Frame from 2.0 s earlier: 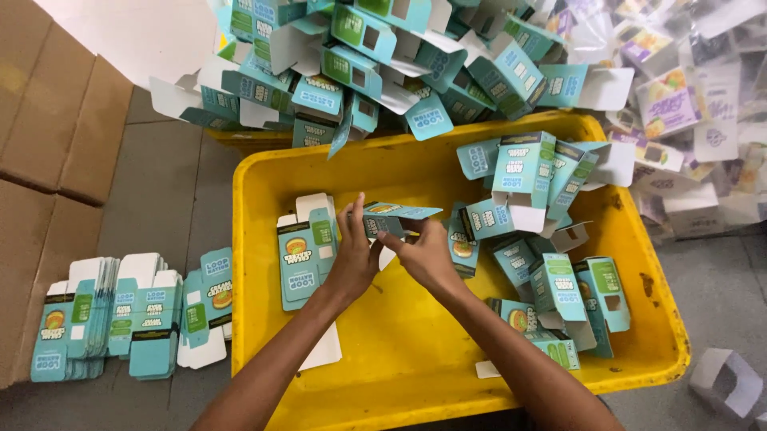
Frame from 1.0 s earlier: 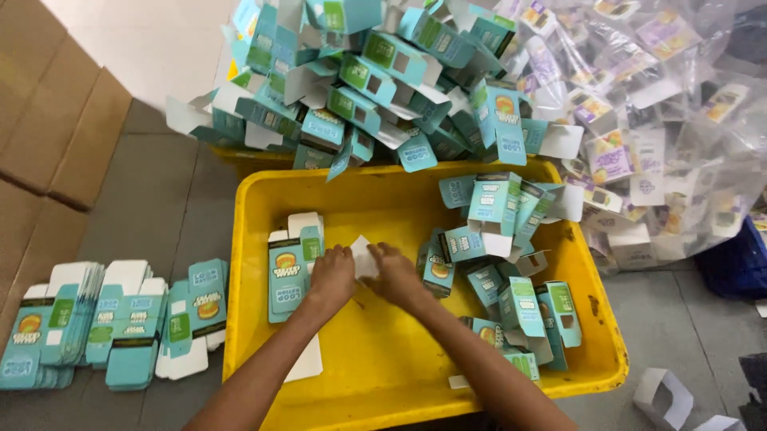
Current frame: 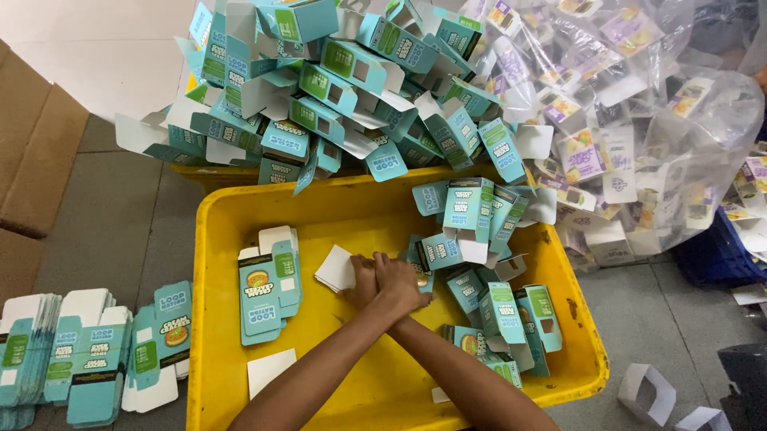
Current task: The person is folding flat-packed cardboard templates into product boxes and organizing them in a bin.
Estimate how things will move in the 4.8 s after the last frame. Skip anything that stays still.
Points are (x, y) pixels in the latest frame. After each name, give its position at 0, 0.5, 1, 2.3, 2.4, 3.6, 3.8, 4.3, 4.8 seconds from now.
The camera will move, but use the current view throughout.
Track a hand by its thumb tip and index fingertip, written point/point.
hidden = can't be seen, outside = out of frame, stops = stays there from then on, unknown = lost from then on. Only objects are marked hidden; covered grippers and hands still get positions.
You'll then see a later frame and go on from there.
teal cream cracker box: (417, 266) (381, 241) (279, 240) (308, 262) (312, 262) (322, 255) (324, 252) (334, 262) (334, 256)
left hand: (428, 294)/(405, 287) (389, 254)/(372, 232) (248, 239)/(268, 212) (281, 241)/(321, 216) (282, 241)/(320, 216) (292, 245)/(304, 213) (294, 243)/(300, 213) (314, 259)/(312, 222) (310, 253)/(304, 226)
right hand: (352, 290)/(356, 263) (328, 306)/(328, 265) (355, 279)/(354, 240) (324, 283)/(314, 271) (323, 283)/(315, 269) (344, 276)/(328, 263) (347, 293)/(326, 269) (327, 282)/(339, 306) (335, 276)/(339, 270)

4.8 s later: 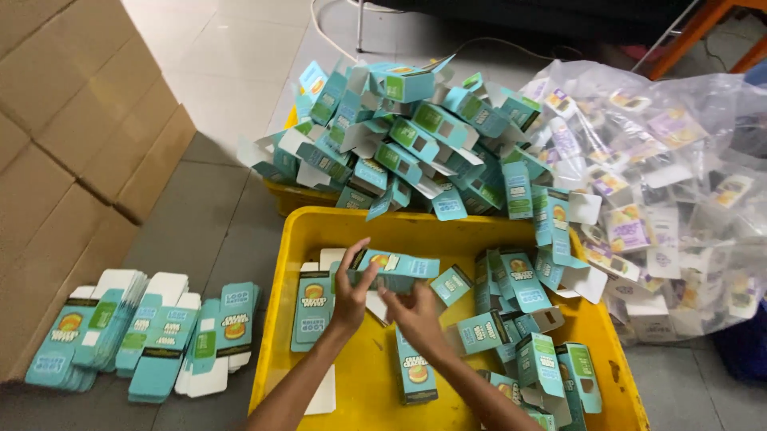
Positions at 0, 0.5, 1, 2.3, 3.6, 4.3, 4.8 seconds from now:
teal cream cracker box: (393, 271) (385, 262) (574, 150) (540, 146) stops
teal cream cracker box: (416, 366) (416, 366) (416, 366) (414, 315) (365, 266) (353, 255) (351, 254)
small white paper slip: hidden hidden hidden hidden (385, 316) (387, 296) (385, 284)
left hand: (375, 264)/(370, 241) (367, 261)/(365, 238) (388, 278)/(376, 242) (405, 339)/(399, 302) (379, 294)/(368, 249) (385, 284)/(356, 254) (384, 280)/(347, 246)
right hand: (389, 290)/(392, 286) (397, 280)/(402, 266) (578, 180)/(577, 175) (425, 314)/(419, 289) (398, 308)/(396, 303) (386, 284)/(384, 276) (373, 307)/(384, 269)

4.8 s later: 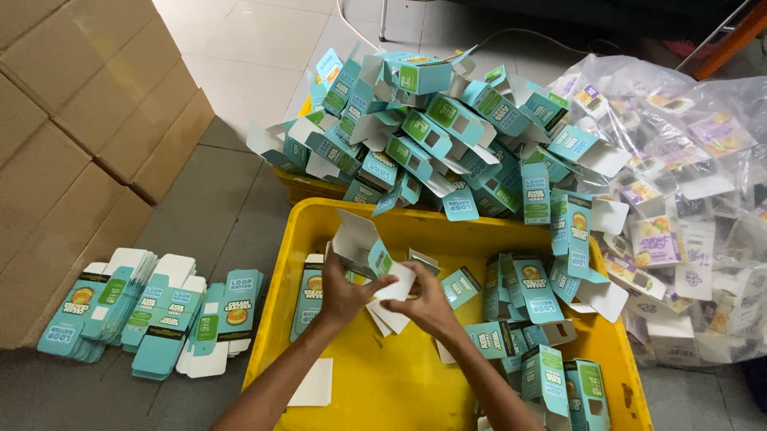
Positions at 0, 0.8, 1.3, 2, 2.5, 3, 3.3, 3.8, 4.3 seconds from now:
teal cream cracker box: (363, 250) (398, 279) (398, 275) (391, 264) (400, 263) (406, 266) (405, 268) (408, 275) (408, 279)
left hand: (396, 279)/(360, 242) (409, 303)/(392, 263) (393, 293)/(391, 261) (398, 282)/(381, 260) (398, 275)/(388, 259) (409, 285)/(409, 244) (410, 287)/(414, 252) (410, 287)/(415, 256) (417, 302)/(421, 265)
right hand: (383, 306)/(397, 268) (402, 287)/(401, 263) (398, 295)/(389, 271) (389, 291)/(384, 270) (404, 284)/(399, 286) (410, 285)/(406, 286) (409, 285)/(405, 281) (412, 290)/(408, 285) (417, 291)/(409, 276)

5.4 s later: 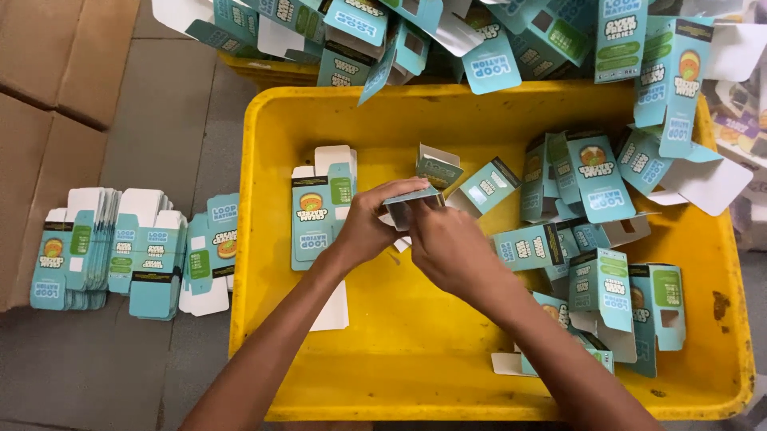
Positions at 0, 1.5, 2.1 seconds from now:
left hand: (421, 226)/(426, 183) (405, 206)/(418, 170) (399, 213)/(419, 178)
right hand: (414, 220)/(414, 216) (411, 210)/(407, 188) (396, 208)/(401, 186)

